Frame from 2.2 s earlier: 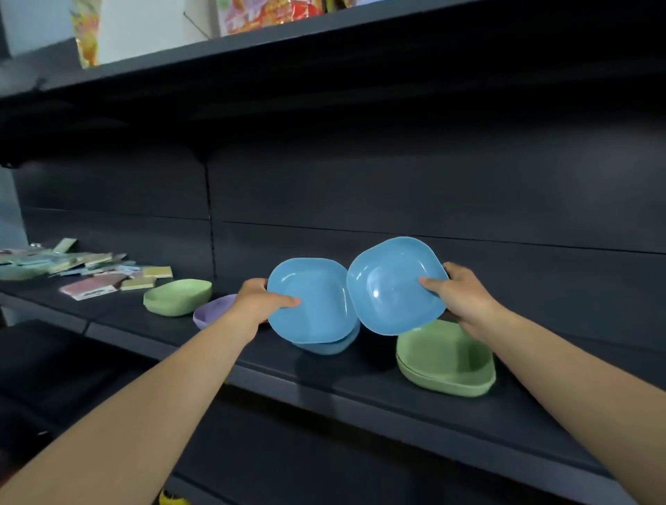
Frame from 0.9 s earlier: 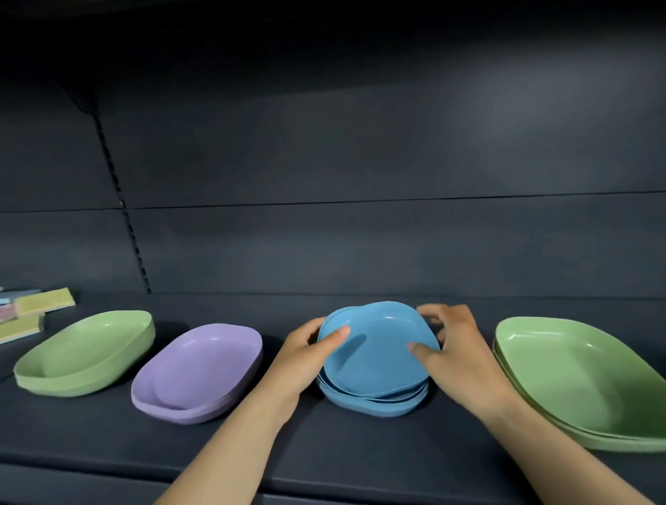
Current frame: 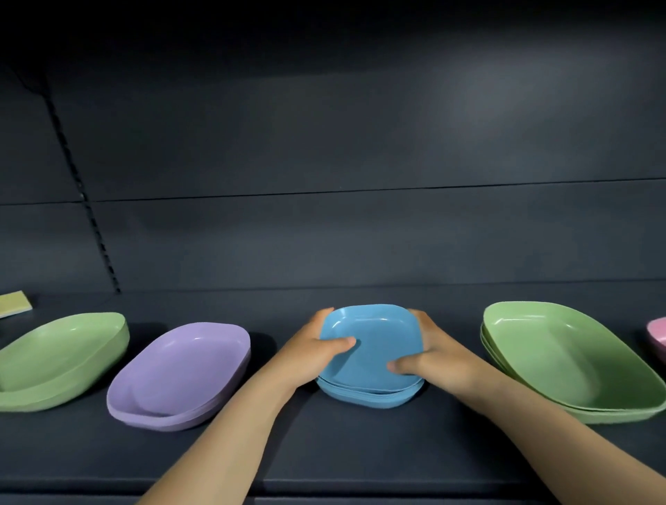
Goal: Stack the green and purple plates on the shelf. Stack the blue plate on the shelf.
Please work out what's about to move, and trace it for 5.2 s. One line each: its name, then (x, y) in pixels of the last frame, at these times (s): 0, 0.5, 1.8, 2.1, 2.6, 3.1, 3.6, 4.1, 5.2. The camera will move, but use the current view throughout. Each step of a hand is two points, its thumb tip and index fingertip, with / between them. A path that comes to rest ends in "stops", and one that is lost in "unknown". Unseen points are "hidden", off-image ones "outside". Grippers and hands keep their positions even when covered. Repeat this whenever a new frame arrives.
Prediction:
blue square plate: hidden hidden outside outside outside outside outside outside (106, 293)
purple square plate: hidden hidden outside outside outside outside outside outside (279, 254)
left hand: (352, 337)/(344, 309) (384, 299)/(372, 265) outside outside outside outside outside outside (51, 278)/(39, 282)
right hand: (388, 366)/(382, 319) (453, 324)/(445, 274) outside outside outside outside outside outside (288, 244)/(302, 250)

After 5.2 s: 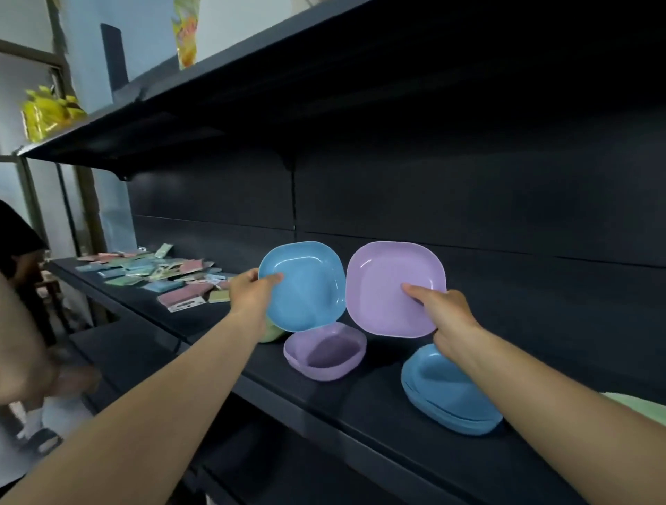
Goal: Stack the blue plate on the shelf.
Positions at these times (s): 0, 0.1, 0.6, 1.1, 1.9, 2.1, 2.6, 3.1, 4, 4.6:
blue square plate: (302, 286) (291, 278) (279, 267) (282, 276) (416, 321) (452, 353) (451, 378) (451, 379) (582, 438) (582, 438)
purple square plate: (395, 288) (380, 297) (343, 330) (328, 346) (321, 344) stops
left hand: (282, 274)/(278, 274) (274, 268)/(271, 269) (271, 259)/(267, 258) (282, 269)/(277, 267) (415, 308)/(412, 305) (443, 337)/(439, 338) (432, 368)/(431, 345) (434, 368)/(435, 352) unknown
right hand: (402, 283)/(415, 289) (387, 292)/(399, 298) (352, 330)/(368, 339) (342, 360)/(366, 345) (461, 367)/(463, 321) (486, 363)/(493, 347) (482, 404)/(489, 366) (480, 403)/(491, 370) unknown

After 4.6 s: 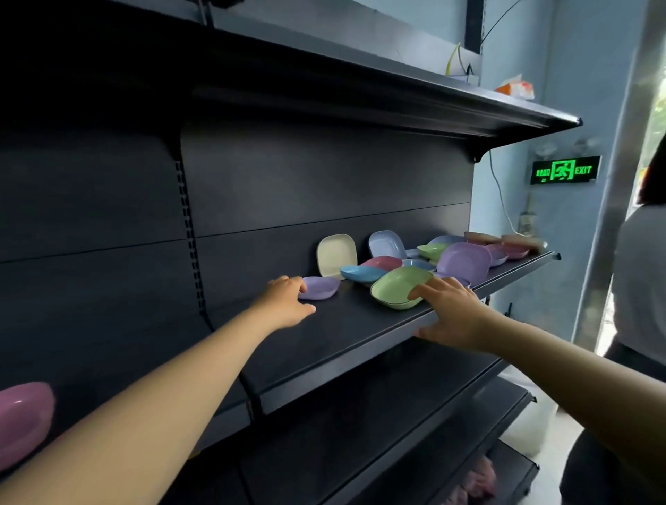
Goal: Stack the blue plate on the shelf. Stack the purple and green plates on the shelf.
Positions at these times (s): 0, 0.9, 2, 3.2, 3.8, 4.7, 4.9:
purple square plate: (317, 287) (309, 292) (317, 294) (268, 275) outside outside outside
green square plate: (402, 285) (398, 295) (391, 291) (362, 256) (147, 337) outside outside
left hand: (312, 304)/(305, 292) (310, 286)/(285, 290) (300, 301)/(302, 306) (270, 290)/(265, 289) outside outside outside
right hand: (409, 329)/(403, 287) (405, 288)/(419, 281) (399, 268)/(409, 267) (375, 233)/(377, 243) (150, 321)/(175, 317) outside outside

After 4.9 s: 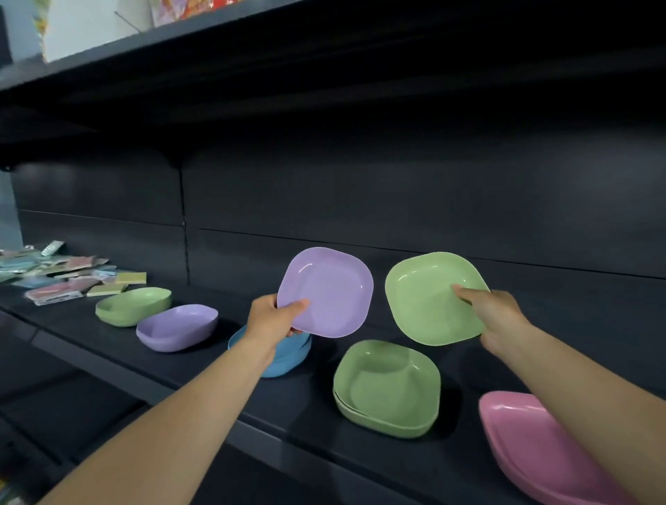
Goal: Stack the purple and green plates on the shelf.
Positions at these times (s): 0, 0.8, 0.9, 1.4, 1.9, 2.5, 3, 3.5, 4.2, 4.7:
purple square plate: (326, 292) (206, 266) (202, 269) (188, 314) (179, 324) (172, 324) stops
green square plate: (437, 298) (304, 284) (285, 282) (249, 294) (230, 296) (232, 323) (341, 326) (222, 299) (93, 282) (110, 293)
left hand: (306, 301)/(301, 306) (190, 271)/(186, 276) (185, 275)/(181, 279) (168, 317)/(158, 313) (161, 326)/(139, 317) (266, 318)/(264, 321) (357, 323)/(355, 318) (259, 294)/(259, 292) (123, 288)/(127, 286) (137, 305)/(146, 288)
right hand: (449, 286)/(459, 290) (349, 279)/(364, 285) (335, 278)/(351, 284) (303, 289)/(319, 296) (289, 294)/(301, 296) (307, 316)/(314, 319) (401, 325)/(407, 332) (297, 301)/(305, 307) (140, 298)/(152, 290) (151, 314)/(160, 289)

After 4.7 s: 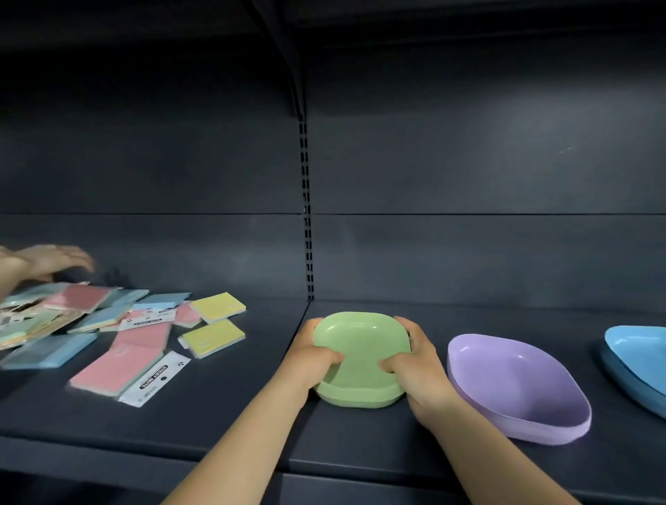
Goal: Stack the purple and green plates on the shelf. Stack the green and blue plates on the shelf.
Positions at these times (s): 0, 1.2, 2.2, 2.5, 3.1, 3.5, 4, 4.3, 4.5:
green square plate: (361, 355) (398, 359) stops
left hand: (340, 356)/(334, 323) outside outside outside outside outside outside outside outside
right hand: (387, 368)/(382, 323) outside unknown

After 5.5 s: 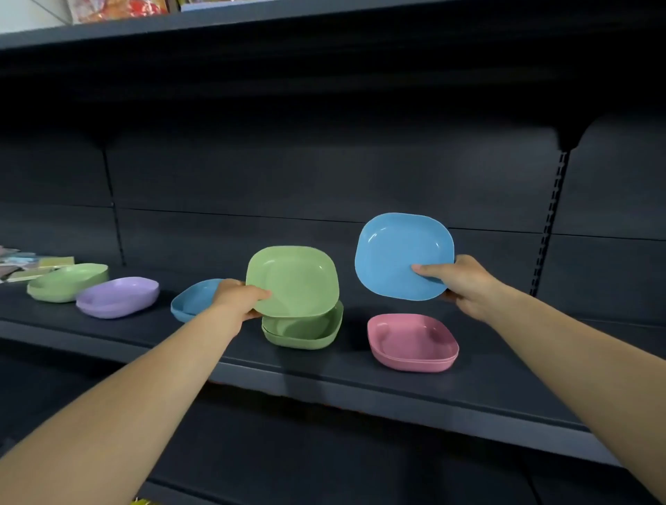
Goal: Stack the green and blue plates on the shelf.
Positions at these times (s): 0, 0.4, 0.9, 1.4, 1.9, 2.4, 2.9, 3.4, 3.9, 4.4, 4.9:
large green square plate: (292, 282) (303, 311) (304, 314) (285, 310) (285, 310) (285, 310) (285, 310) (285, 310) hidden hidden hidden
blue square plate: (405, 256) (378, 262) (348, 257) (230, 261) (211, 292) (209, 294) (208, 299) (208, 299) hidden hidden hidden
left hand: (270, 296)/(262, 291) (279, 316)/(262, 308) (285, 312)/(268, 301) (216, 261)/(214, 263) (204, 295)/(203, 281) (205, 300)/(203, 282) (219, 270)/(225, 250) (427, 302)/(428, 270) outside outside outside
right hand: (412, 268)/(420, 264) (385, 271)/(392, 268) (354, 265)/(362, 262) (238, 267)/(253, 263) (220, 307)/(245, 282) (224, 312)/(244, 281) (241, 277)/(259, 253) (537, 341)/(536, 282) outside outside outside

